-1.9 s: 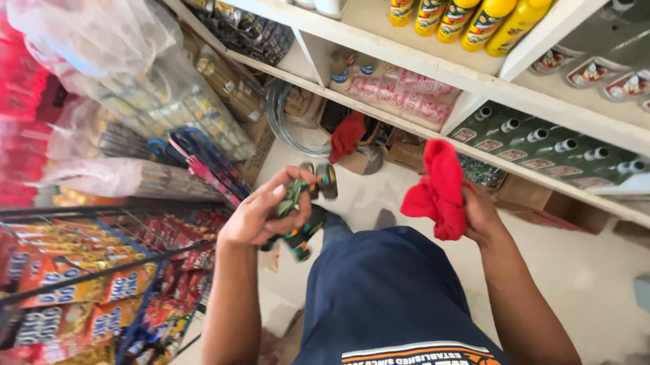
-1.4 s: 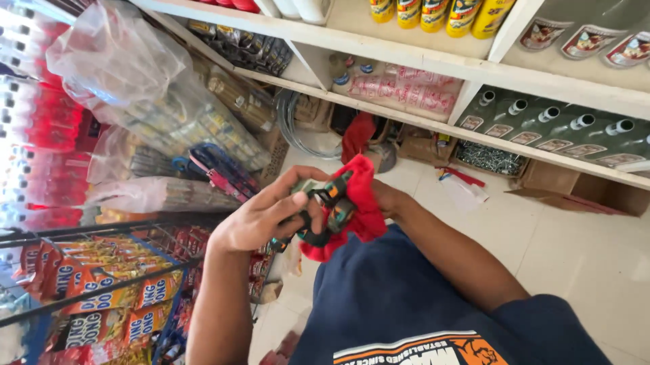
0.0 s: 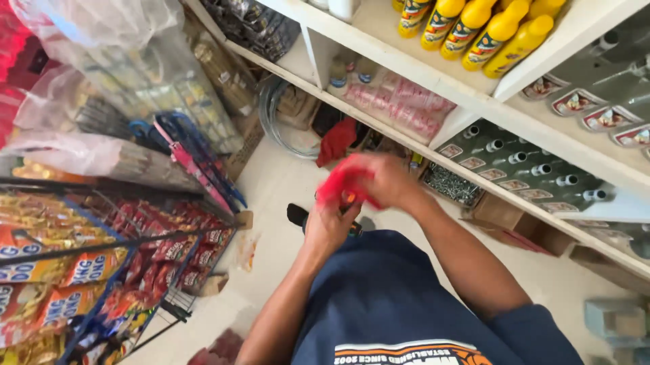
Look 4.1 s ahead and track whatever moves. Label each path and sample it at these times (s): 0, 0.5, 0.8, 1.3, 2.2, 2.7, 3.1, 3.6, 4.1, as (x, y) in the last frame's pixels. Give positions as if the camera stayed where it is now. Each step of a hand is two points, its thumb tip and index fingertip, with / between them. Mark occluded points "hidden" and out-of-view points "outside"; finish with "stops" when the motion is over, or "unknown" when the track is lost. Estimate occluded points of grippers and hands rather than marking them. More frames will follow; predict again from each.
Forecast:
red cloth: (343, 185) (336, 198) (324, 178) (305, 220) (332, 187) (314, 192) (328, 198) (312, 178) (317, 187)
bunch of tape measures: (343, 208) (343, 225) (343, 233) (288, 193) (305, 217) (317, 221) (308, 211) (316, 215) (311, 206)
left hand: (360, 203)/(348, 196) (357, 213)/(350, 207) (333, 206)/(333, 203) (269, 175)/(291, 188) (286, 211)/(310, 205) (291, 198)/(327, 207) (274, 193)/(312, 206) (293, 195)/(323, 189) (301, 202)/(312, 180)
right hand: (346, 180)/(339, 176) (340, 192)/(339, 178) (329, 203)/(325, 169) (318, 236)/(306, 224) (328, 194)/(318, 184) (304, 206)/(308, 197) (319, 216)/(320, 202) (299, 226)/(297, 193) (302, 192)/(313, 186)

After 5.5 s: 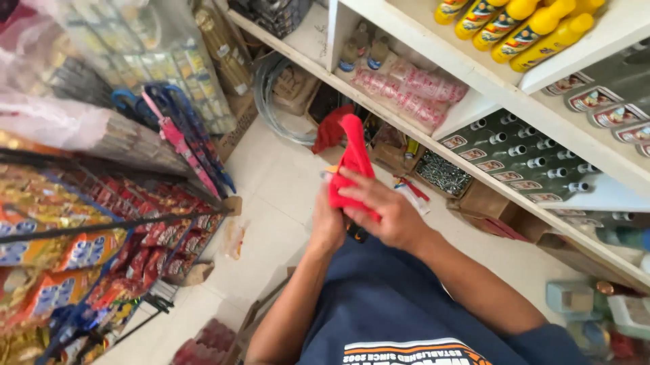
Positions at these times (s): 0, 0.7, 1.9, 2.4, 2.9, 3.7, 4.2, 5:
red cloth: (353, 174) (349, 166) (451, 160) (355, 195) (385, 175) (380, 184) (384, 175) (364, 187)
bunch of tape measures: (347, 208) hidden (330, 198) (341, 211) (351, 223) (353, 209) (364, 221) (356, 199)
left hand: (326, 182)/(347, 181) (354, 210)/(370, 206) (308, 176)/(337, 168) (339, 180)/(342, 164) (334, 187)/(346, 201) (352, 197)/(359, 218) (359, 180)/(365, 207) (348, 168)/(359, 183)
right hand: (345, 214)/(337, 191) (353, 191)/(344, 182) (481, 141)/(459, 136) (368, 193)/(366, 184) (405, 169)/(414, 136) (370, 184)/(376, 164) (383, 179)/(382, 159) (356, 213)/(347, 198)

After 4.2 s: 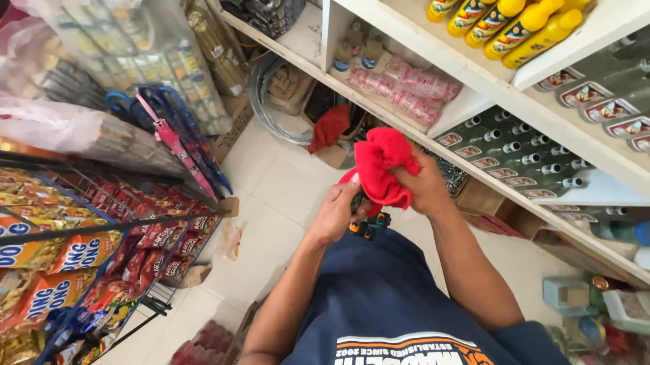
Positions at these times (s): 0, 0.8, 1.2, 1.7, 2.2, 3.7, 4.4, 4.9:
red cloth: (384, 167) (364, 179) (387, 168) (365, 180) (374, 176) (372, 193) (366, 187) (399, 163)
bunch of tape measures: (364, 213) (356, 192) (359, 182) (341, 193) (360, 204) (353, 171) (348, 177) (347, 177)
left hand: (359, 172)/(365, 199) (348, 160)/(359, 176) (354, 177)/(357, 163) (364, 194)/(353, 183) (369, 197)/(363, 196) (349, 169)/(358, 173) (333, 168)/(355, 185) (325, 168)/(351, 174)
right hand: (383, 171)/(382, 152) (356, 206)/(347, 191) (387, 164)/(382, 143) (364, 179)/(365, 170) (375, 171)/(379, 174) (354, 196)/(359, 183) (364, 187)/(361, 179) (429, 170)/(423, 146)

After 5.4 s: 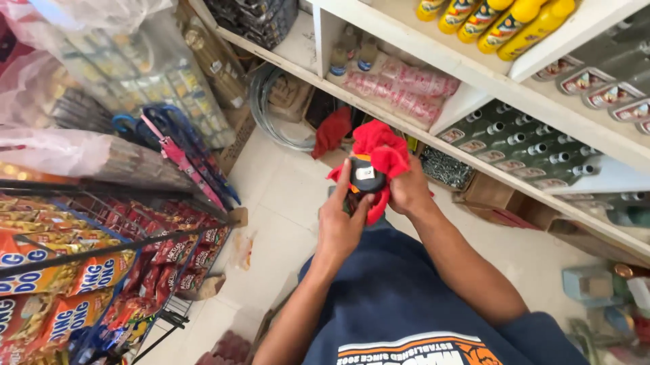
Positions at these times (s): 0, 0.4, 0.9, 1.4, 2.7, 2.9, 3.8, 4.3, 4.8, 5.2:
red cloth: (382, 157) (375, 175) (365, 188) (383, 176) (388, 180) (384, 179) (358, 214) (356, 173) (370, 159) (336, 188)
bunch of tape measures: (363, 180) (346, 195) (342, 204) (361, 200) (342, 196) (332, 183) (336, 218) (338, 199) (346, 197) (358, 232)
left hand: (374, 201)/(349, 160) (363, 197)/(358, 201) (368, 209)/(359, 215) (355, 177)/(370, 214) (295, 170)/(344, 162) (304, 167)/(316, 160) (345, 227)/(359, 215) (329, 188)/(337, 181) (354, 192)/(351, 189) (354, 185)/(358, 181)
right hand: (381, 157)/(373, 146) (367, 186)/(369, 144) (363, 202)/(361, 182) (369, 173)/(373, 161) (384, 178)/(388, 185) (389, 163)/(393, 180) (362, 169)/(351, 183) (380, 157)/(368, 163) (349, 163)/(363, 127) (330, 216)/(339, 190)

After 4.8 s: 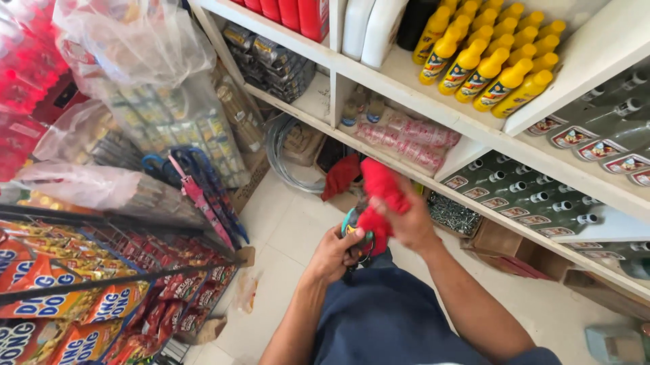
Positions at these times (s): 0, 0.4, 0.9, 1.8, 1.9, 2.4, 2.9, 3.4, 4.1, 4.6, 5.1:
red cloth: (380, 201) (348, 225) (353, 222) (373, 217) (362, 229) (362, 236) (390, 198) (359, 248) (398, 248) (357, 233) (352, 222)
bunch of tape measures: (355, 235) (365, 269) (360, 266) (344, 242) (320, 254) (339, 249) (358, 243) (341, 233) (342, 239) (349, 257) (311, 234)
left hand: (363, 230)/(361, 228) (364, 224)/(367, 221) (334, 220)/(346, 214) (367, 247)/(355, 214) (368, 255)/(361, 229) (372, 252)/(364, 228) (359, 230)/(362, 238) (327, 208)/(346, 223) (312, 209)/(351, 222) (330, 196)/(357, 219) (321, 191)/(343, 210)
right hand: (361, 203)/(375, 172) (341, 250)/(350, 227) (352, 232)/(353, 201) (365, 253)/(358, 218) (357, 235)/(369, 201) (360, 255)/(359, 244) (383, 208)/(387, 182) (356, 267)/(352, 254) (409, 218)/(405, 228) (351, 244)/(352, 214) (350, 240)/(338, 218)

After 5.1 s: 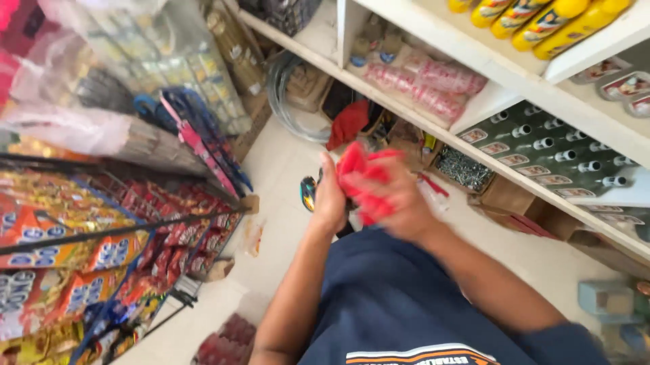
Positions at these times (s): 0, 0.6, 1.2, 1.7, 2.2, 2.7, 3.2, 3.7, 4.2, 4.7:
red cloth: (364, 182) (366, 154) (365, 187) (355, 173) (383, 160) (359, 174) (365, 183) (376, 179) (398, 128) (370, 176)
bunch of tape measures: (317, 193) (344, 178) (336, 171) (349, 209) (328, 194) (326, 201) (330, 186) (338, 169) (360, 190) (336, 167)
left hand: (329, 146)/(352, 166) (305, 153)/(343, 141) (334, 156)/(343, 163) (335, 154)/(341, 163) (298, 161)/(323, 184) (310, 165)/(329, 167) (313, 154)/(329, 168) (332, 156)/(342, 162) (333, 153)/(356, 173) (317, 145)/(336, 154)
right hand: (360, 202)/(348, 178) (361, 158)/(355, 137) (351, 193)/(352, 172) (357, 199)/(341, 180) (383, 182)/(370, 164) (350, 193)/(341, 183) (362, 206)/(355, 195) (366, 195)/(364, 171) (398, 126)/(400, 112) (354, 202)/(352, 172)

